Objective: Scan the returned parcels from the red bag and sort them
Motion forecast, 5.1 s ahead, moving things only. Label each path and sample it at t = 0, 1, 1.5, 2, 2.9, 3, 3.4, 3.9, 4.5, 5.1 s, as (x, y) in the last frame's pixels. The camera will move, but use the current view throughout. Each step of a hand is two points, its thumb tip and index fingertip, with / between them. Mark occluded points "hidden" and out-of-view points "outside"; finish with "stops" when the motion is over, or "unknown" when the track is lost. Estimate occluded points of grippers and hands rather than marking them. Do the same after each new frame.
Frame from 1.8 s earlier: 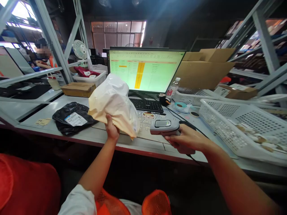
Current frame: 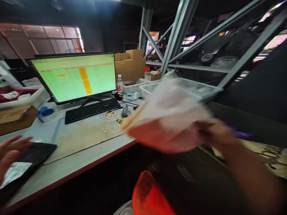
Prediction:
grey barcode scanner: (126, 112) (126, 112) (129, 114) (106, 119) hidden hidden hidden (124, 116) stops
black plastic mailer: (25, 164) (82, 145) (96, 137) (96, 138) (97, 136) (98, 135) (98, 135) (87, 117) (88, 142) (80, 146)
black and yellow utility knife: (120, 121) (120, 121) (120, 121) (120, 121) (120, 121) (120, 121) (120, 121) (118, 125) (84, 140) (117, 123)

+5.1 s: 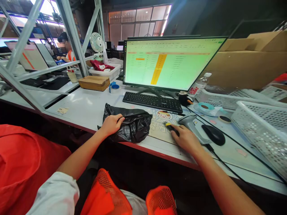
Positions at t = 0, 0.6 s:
black and yellow utility knife: (173, 128) (179, 136)
left hand: (124, 118)/(122, 121) (116, 104)/(115, 104)
right hand: (173, 130)/(171, 125) (124, 132)/(125, 129)

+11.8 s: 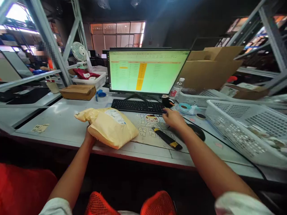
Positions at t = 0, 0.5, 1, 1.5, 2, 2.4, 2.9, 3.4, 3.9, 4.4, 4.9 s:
black and yellow utility knife: (167, 138) (167, 138) (167, 138) (169, 131) (131, 136) (164, 129) (168, 144) stops
cream mailer with black lettering: hidden hidden hidden (132, 142) (124, 139) (112, 141) (117, 141) (111, 135) (113, 137) (115, 134) (119, 136)
right hand: (164, 116)/(165, 111) (149, 112)/(151, 110) (151, 115)/(153, 112) (166, 130)/(165, 126) (128, 136)/(124, 130) (161, 129)/(160, 124) (112, 136)/(111, 125) (110, 153)/(114, 153) (128, 162)/(132, 166) (88, 158)/(94, 156) (114, 166)/(116, 170)

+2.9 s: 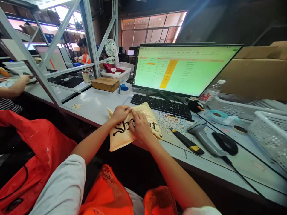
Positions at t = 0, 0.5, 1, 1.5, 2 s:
cream mailer with black lettering: (134, 126) (130, 120) (131, 122) (133, 121) (137, 122)
left hand: (131, 109)/(131, 113) (124, 98)/(122, 102) (113, 94)/(114, 99) (108, 94)/(110, 100) (117, 95)/(115, 95)
right hand: (131, 121)/(131, 112) (127, 132)/(130, 134) (142, 142)/(145, 146) (110, 132)/(114, 133) (129, 143)/(130, 148)

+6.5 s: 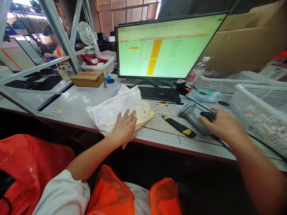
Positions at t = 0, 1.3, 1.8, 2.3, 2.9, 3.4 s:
grey barcode scanner: (193, 118) (190, 115) (184, 112) (177, 106) (174, 106) (180, 111)
cream mailer with black lettering: (137, 118) (138, 113) (136, 114) (133, 114) (134, 115) (130, 122)
white bagged garment: (113, 110) (113, 114) (111, 114) (107, 111) (111, 112) (108, 111)
left hand: (136, 130)/(137, 118) (144, 130)/(141, 117) (144, 131)/(140, 118) (135, 128)/(130, 111) (135, 127)/(133, 114) (143, 127)/(139, 112)

